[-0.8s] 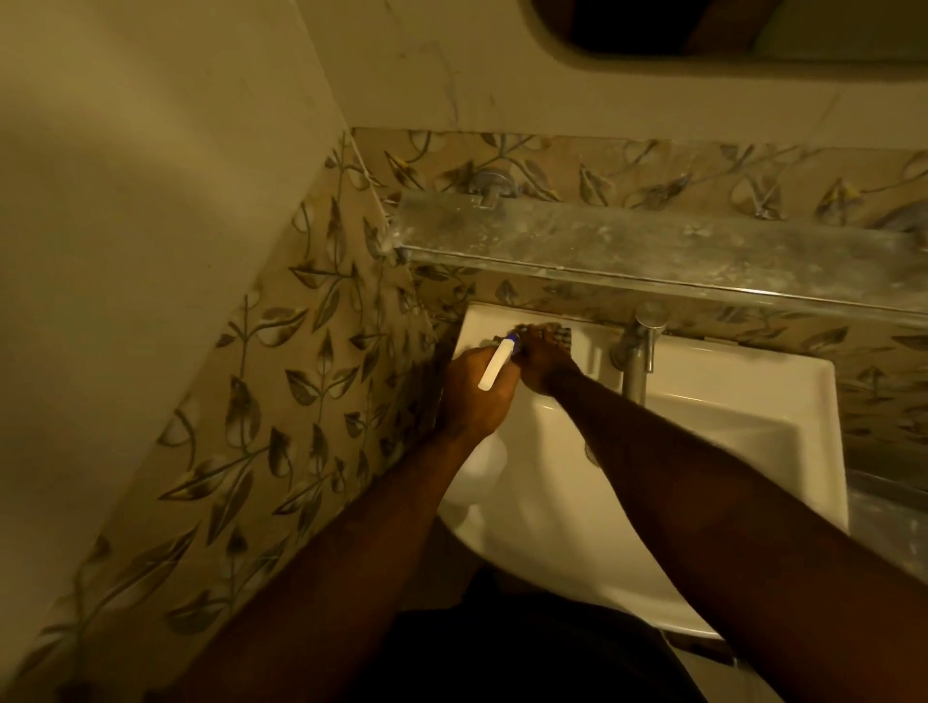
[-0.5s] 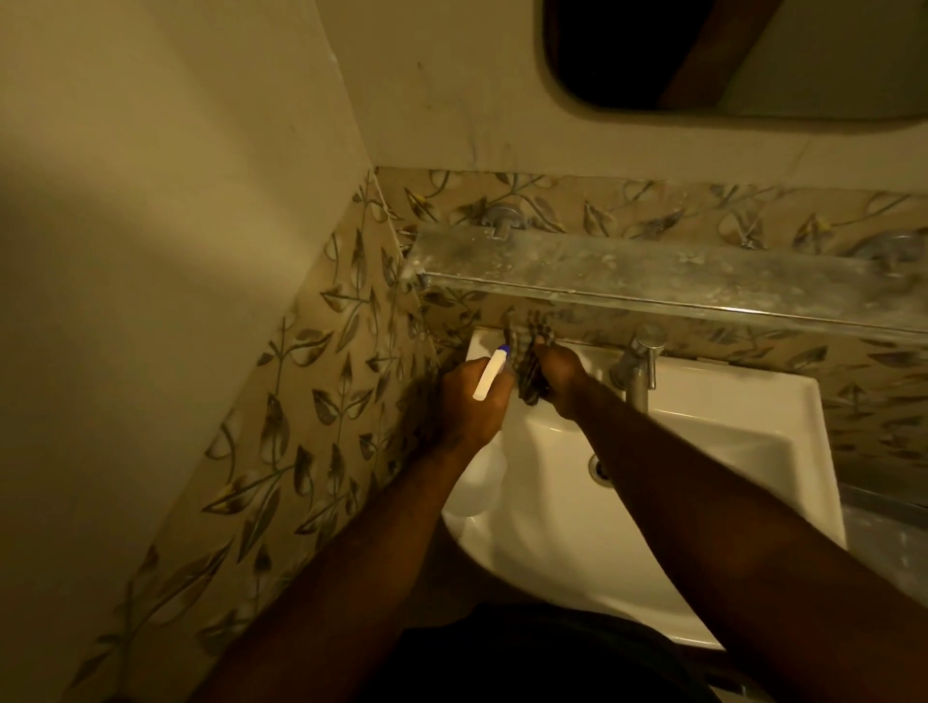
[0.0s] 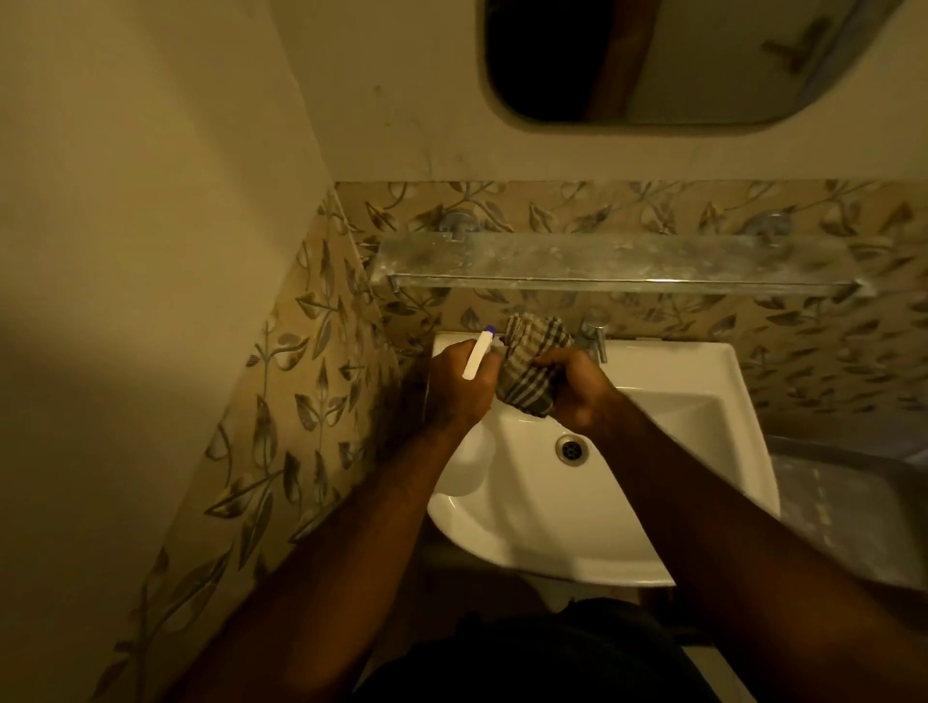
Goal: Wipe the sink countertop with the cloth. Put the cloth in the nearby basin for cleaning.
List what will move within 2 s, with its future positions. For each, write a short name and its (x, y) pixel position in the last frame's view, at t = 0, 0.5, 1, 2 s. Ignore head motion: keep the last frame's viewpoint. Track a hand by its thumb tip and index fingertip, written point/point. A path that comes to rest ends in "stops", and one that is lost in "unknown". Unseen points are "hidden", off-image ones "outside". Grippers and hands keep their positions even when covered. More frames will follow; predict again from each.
white spray bottle with blue nozzle: (470, 410) (693, 415) outside (833, 478)
checkered cloth: (529, 362) (771, 404) outside (854, 516)
left hand: (494, 347)/(493, 355) (753, 362)/(735, 375) outside (869, 481)/(834, 451)
right hand: (536, 369)/(521, 353) (769, 416)/(753, 392) outside (873, 527)/(872, 517)

